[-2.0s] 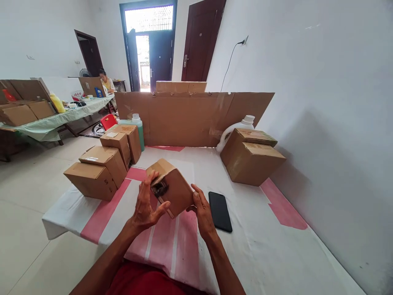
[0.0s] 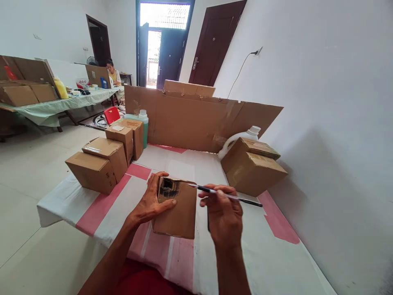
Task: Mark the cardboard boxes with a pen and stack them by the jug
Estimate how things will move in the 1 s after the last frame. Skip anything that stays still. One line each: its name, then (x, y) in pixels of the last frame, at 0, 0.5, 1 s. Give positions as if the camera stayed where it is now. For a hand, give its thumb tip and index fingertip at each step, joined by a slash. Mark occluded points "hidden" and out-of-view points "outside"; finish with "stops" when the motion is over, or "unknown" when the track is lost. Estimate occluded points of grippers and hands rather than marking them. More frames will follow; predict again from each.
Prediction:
thin black pen: (228, 196) (217, 200) (236, 200)
right hand: (220, 191)/(218, 191) (203, 193)/(197, 196) (223, 189)/(217, 190)

